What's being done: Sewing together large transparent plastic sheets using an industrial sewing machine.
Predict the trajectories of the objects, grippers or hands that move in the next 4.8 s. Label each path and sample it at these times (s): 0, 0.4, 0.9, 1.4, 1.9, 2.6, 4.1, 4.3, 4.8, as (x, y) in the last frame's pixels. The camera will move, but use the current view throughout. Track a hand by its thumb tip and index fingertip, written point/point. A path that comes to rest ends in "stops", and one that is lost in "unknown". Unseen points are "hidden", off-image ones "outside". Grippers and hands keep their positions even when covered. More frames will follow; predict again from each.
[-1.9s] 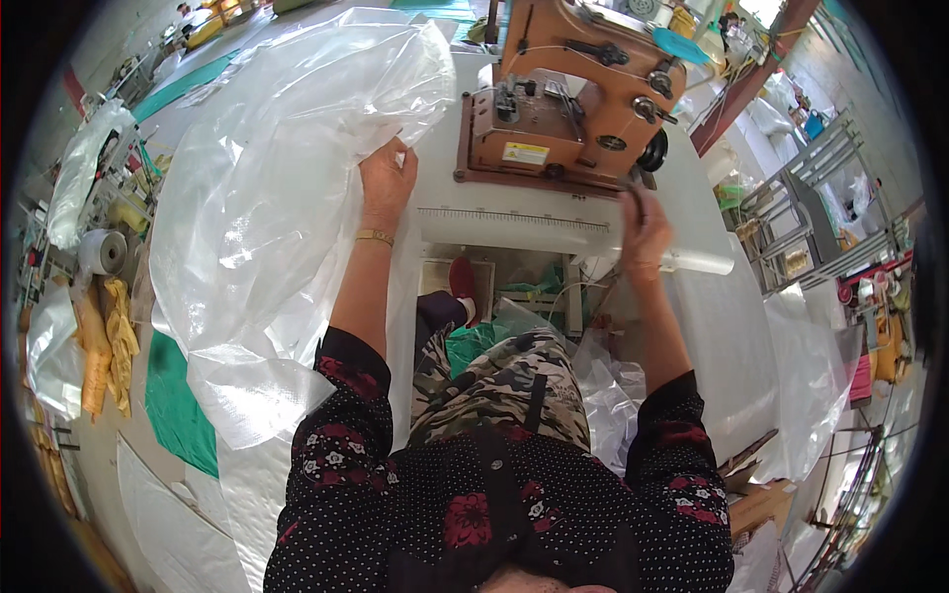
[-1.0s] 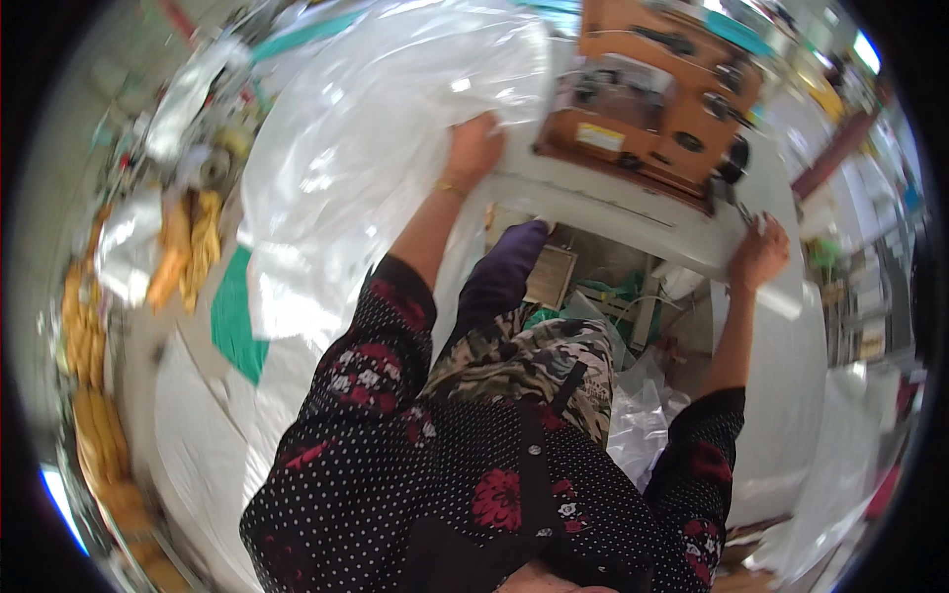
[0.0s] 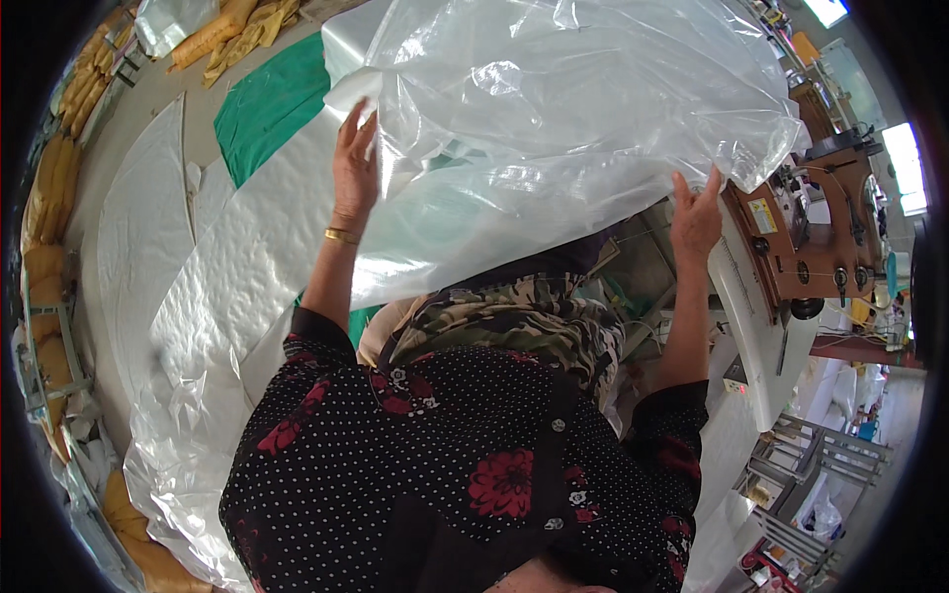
large transparent plastic bag: (549, 126) (479, 121) (191, 69) (373, 155) (375, 167) (399, 166) (388, 160) (323, 137) (432, 154)
left hand: (377, 140)/(381, 108) (261, 46)/(264, 21) unknown
right hand: (675, 173)/(714, 167) (592, 119)/(663, 115) (338, 23)/outside (504, 133)/(505, 110) (418, 196)/(426, 200) (585, 154)/(569, 157) (465, 219)/(471, 164) (447, 259)/(451, 229) (438, 204)/(422, 174)

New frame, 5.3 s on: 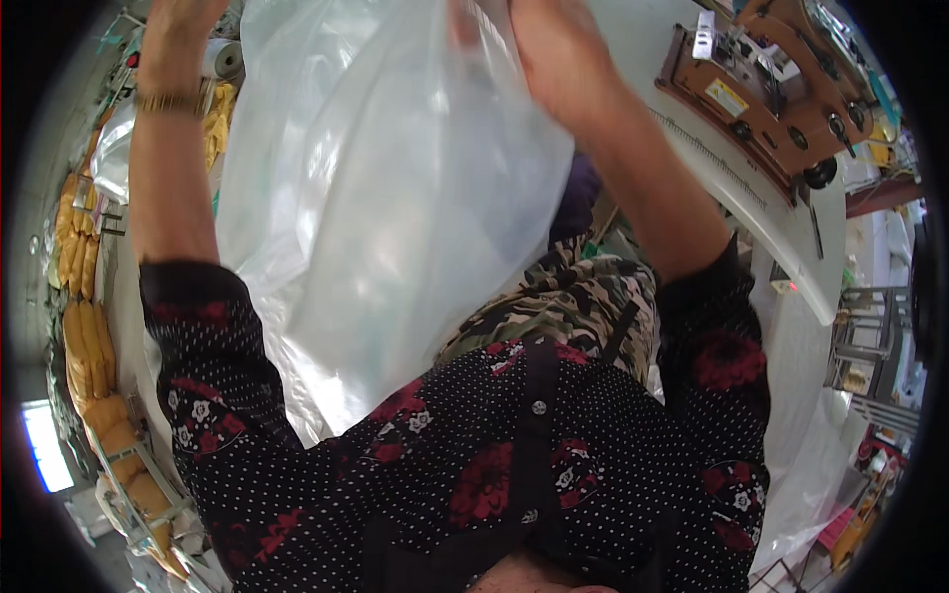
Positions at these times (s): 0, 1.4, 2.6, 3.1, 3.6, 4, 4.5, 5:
large transparent plastic bag: (385, 208) (364, 206) (670, 253) (652, 230) (625, 228) (608, 231) (623, 224) (543, 194)
transparent plastic sheet: hidden hidden (673, 398) (673, 398) (621, 384) (672, 398) (803, 434) (825, 446)
left hand: outside (231, 12)/outside (718, 195)/(717, 172) (731, 180)/(730, 174) (708, 157)/(711, 153) (672, 163)/(680, 162) (662, 293)/(711, 247) (655, 176)/(643, 177)

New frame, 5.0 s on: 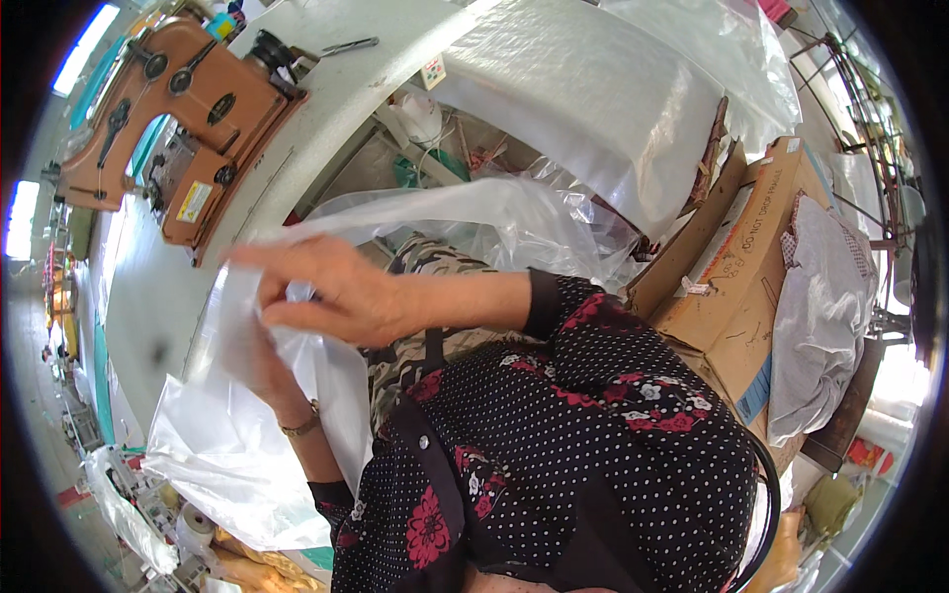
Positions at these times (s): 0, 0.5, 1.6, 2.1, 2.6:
large transparent plastic bag: (259, 437) (255, 451) (296, 447) (276, 451) (234, 457)
transparent plastic sheet: (445, 222) (319, 239) (229, 345) (195, 398) (279, 366)
left hand: (250, 318)/(254, 325) (199, 389)/(203, 382) (225, 517)/(217, 514) unknown
right hand: (282, 311)/(243, 253) (466, 169)/(473, 151) (229, 266)/(212, 234) (223, 277)/(216, 256) (215, 267)/(205, 282)

